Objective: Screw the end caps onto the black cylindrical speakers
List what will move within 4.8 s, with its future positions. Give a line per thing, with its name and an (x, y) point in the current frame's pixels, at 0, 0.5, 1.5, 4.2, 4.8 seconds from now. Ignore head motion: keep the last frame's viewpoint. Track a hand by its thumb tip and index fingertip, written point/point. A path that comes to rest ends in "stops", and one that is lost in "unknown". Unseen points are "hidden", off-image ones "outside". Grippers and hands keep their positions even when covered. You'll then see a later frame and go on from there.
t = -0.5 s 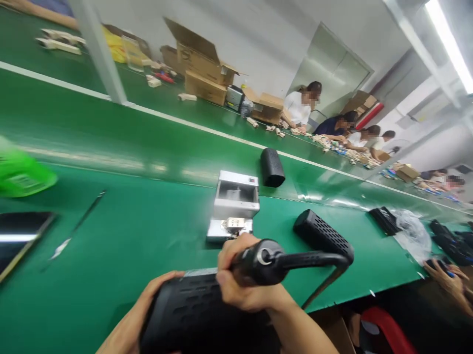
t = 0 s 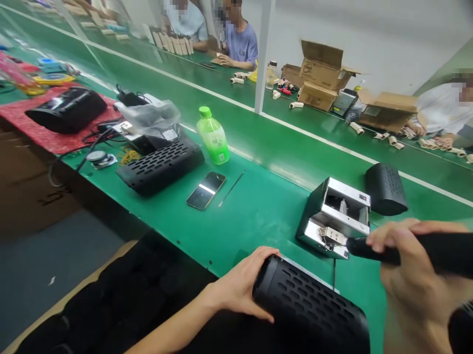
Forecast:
black electric screwdriver: (421, 252) (400, 233) (456, 335) outside outside
left hand: (275, 341)/(281, 256) (273, 344)/(280, 256) (274, 331)/(277, 257) (276, 331)/(278, 247) (277, 335)/(279, 252)
right hand: (387, 228)/(415, 239) (355, 213)/(368, 219) (417, 309)/(439, 318) outside outside

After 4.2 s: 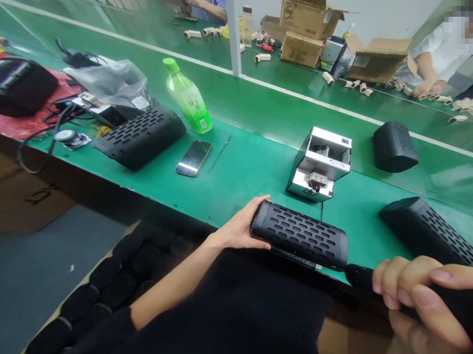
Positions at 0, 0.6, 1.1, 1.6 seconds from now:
black electric screwdriver: (421, 298) (400, 286) (386, 225) (374, 172)
right hand: (404, 284)/(433, 287) (378, 289)/(409, 289) unknown

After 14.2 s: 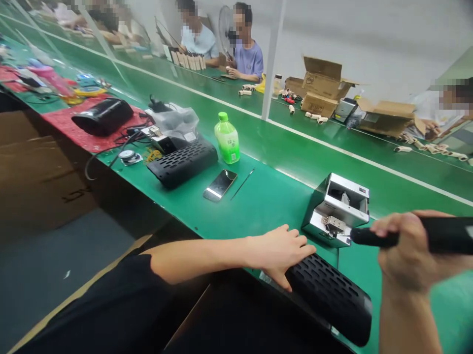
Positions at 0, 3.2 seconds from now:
black cylindrical speaker: (325, 293) (316, 284)
left hand: (288, 295)/(308, 251) (283, 303)/(286, 238)

